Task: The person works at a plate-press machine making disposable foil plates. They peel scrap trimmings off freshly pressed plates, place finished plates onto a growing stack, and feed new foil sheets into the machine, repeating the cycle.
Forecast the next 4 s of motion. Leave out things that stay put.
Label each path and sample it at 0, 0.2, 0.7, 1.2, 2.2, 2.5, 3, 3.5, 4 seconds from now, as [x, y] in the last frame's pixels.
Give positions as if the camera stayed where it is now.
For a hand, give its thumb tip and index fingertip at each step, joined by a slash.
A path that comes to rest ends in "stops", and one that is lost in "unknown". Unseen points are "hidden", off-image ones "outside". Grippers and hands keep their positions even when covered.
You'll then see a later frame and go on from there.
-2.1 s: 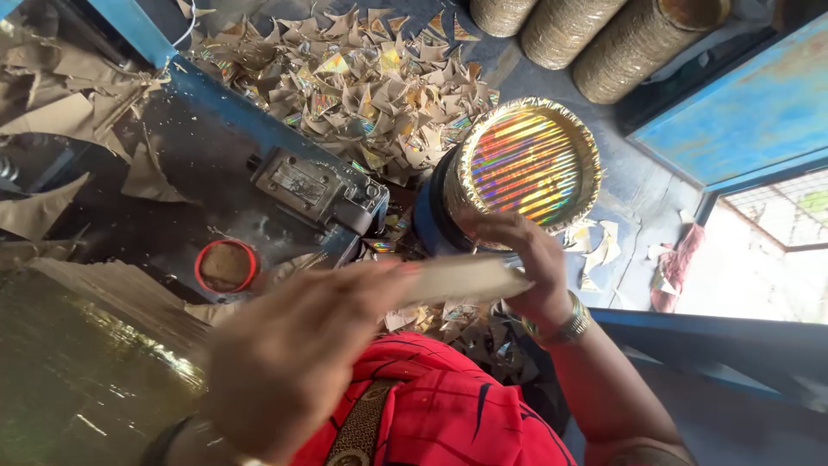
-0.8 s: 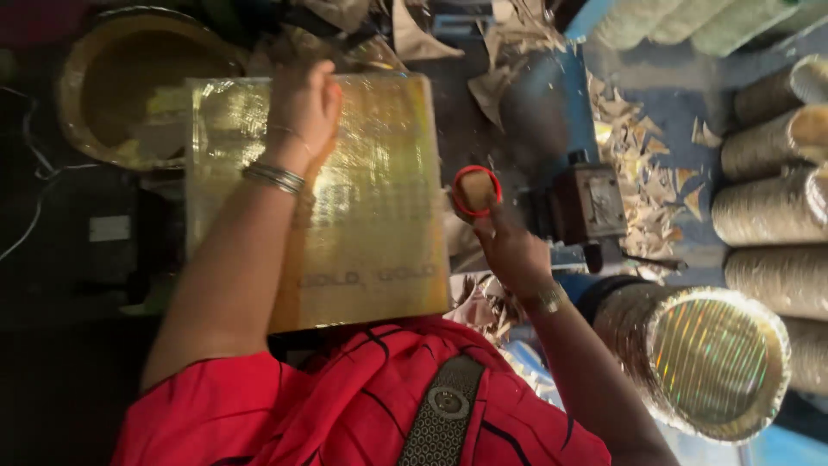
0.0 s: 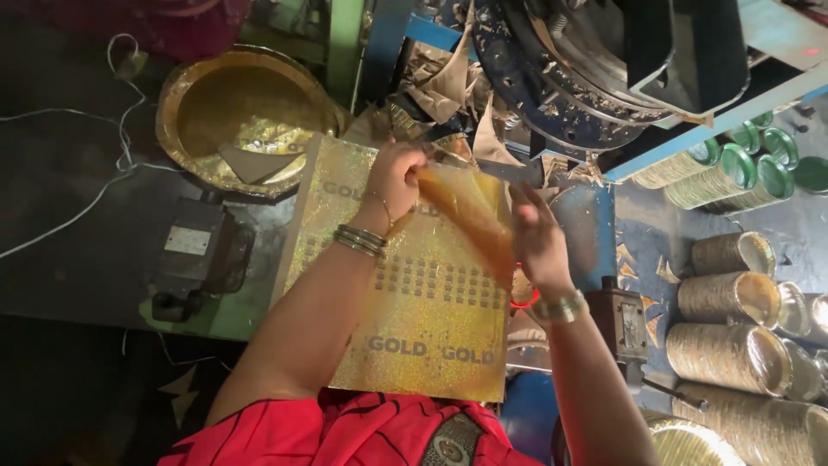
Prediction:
gold foil sheet printed GOLD: [404, 278] [405, 279] [426, 288] [425, 285] [424, 283] [425, 286] [427, 278] [429, 279] [440, 296]
left hand: [411, 168]/[419, 166] [411, 176]/[409, 184] [406, 161]/[407, 169] [414, 161]/[400, 177] [411, 179]/[412, 188] [418, 175]/[415, 185] [419, 167]/[417, 180] [405, 175]/[420, 161] [410, 170]/[409, 191]
right hand: [520, 209]/[513, 188] [494, 225]/[494, 217] [523, 219]/[510, 207] [501, 253]/[495, 250] [491, 220]/[506, 191] [491, 233]/[488, 223] [501, 224]/[490, 215] [509, 211]/[510, 198] [500, 225]/[508, 216]

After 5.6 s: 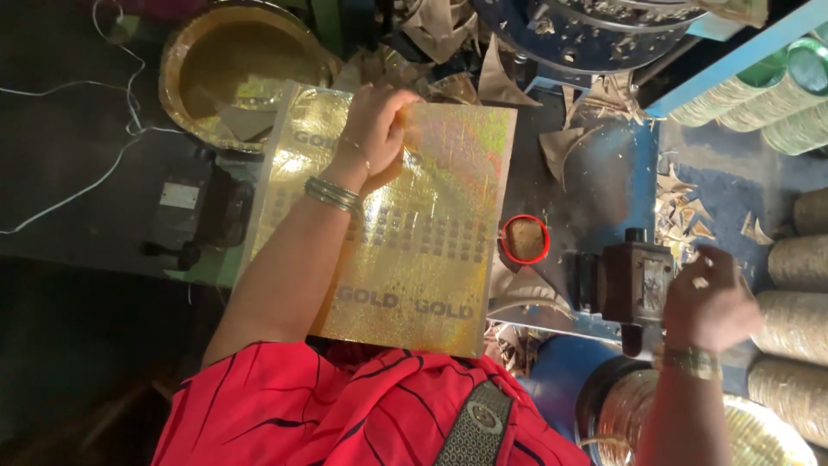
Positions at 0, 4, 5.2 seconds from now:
gold foil sheet printed GOLD: [388, 223] [521, 194] outside
press control lever: [714, 337] [714, 337] [647, 336]
left hand: [396, 118]/[415, 103] [367, 191]/[369, 190] outside
right hand: [715, 271]/[697, 259] [625, 231]/[608, 217] [672, 327]/[663, 339]

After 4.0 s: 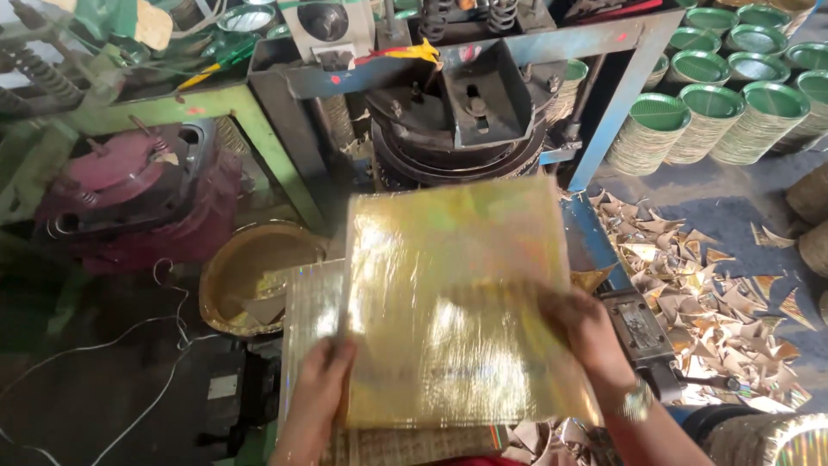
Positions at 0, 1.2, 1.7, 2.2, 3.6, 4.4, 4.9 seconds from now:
striped holographic foil plate: hidden [520, 324] [507, 326] [537, 328] outside outside outside
gold foil sheet printed GOLD: [459, 304] [460, 151] [445, 159] hidden hidden hidden hidden
triangular foil scrap: hidden [396, 326] [396, 326] [396, 326] [396, 326] [396, 326] [393, 348]
press control lever: [714, 382] [699, 397] [675, 377] hidden hidden hidden [676, 372]
left hand: [347, 349]/[351, 348] [369, 163]/[350, 164] [461, 298]/[453, 296] [502, 347]/[498, 299] outside [417, 284]/[418, 275] [381, 277]/[381, 271]
right hand: [554, 302]/[538, 296] [715, 378]/[713, 395] [714, 385]/[705, 380] [644, 318]/[682, 274] outside outside [404, 399]/[391, 357]

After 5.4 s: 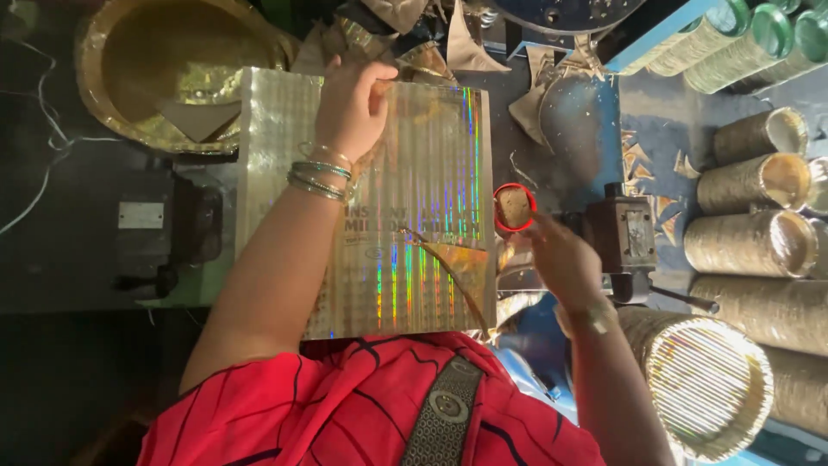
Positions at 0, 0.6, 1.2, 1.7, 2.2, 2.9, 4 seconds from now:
striped holographic foil sheet: [366, 207] [370, 204] [380, 202] [381, 206] [372, 206] [372, 207] [366, 183]
left hand: [379, 91]/[390, 73] [360, 88]/[375, 60] [365, 86]/[375, 70] [365, 90]/[373, 91] [371, 85]/[359, 88] [357, 86]/[371, 67] [377, 89]/[381, 54]
right hand: [533, 234]/[531, 217] [452, 154]/[468, 113] [494, 117]/[486, 97] [478, 115]/[478, 94] [470, 131]/[469, 117] [532, 195]/[528, 181] unknown

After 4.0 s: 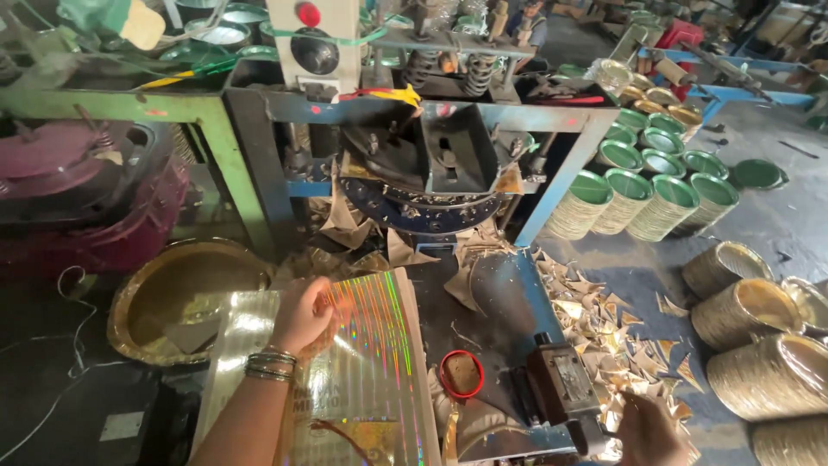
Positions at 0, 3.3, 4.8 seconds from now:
striped holographic foil sheet: [330, 382] [235, 462] [426, 209]

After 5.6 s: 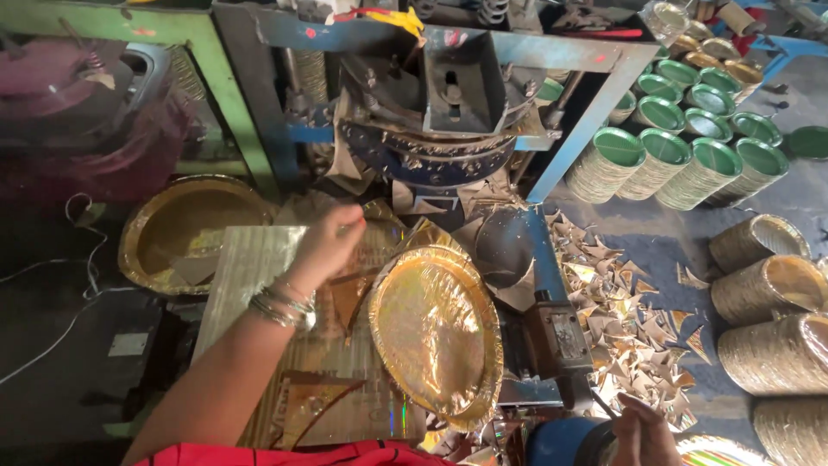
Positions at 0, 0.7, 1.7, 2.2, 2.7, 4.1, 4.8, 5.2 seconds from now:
gold foil plate: [436, 334] [436, 341] outside [628, 459] [680, 419] outside stops
striped holographic foil sheet: [304, 339] [304, 339] [304, 339] [304, 339] [304, 339] [304, 339] [284, 342] [293, 337]
press control lever: [605, 405] [594, 392] stops
left hand: [361, 215]/[356, 205] [422, 284]/[408, 272] [562, 409]/[595, 403] [552, 376]/[553, 351] [593, 405]/[587, 390] [306, 244]/[305, 233] [307, 249]/[307, 232] [301, 250]/[306, 241]
right hand: [631, 416]/[626, 403] [610, 359]/[613, 345] outside outside outside outside [398, 286]/[410, 260] [404, 269]/[391, 240]

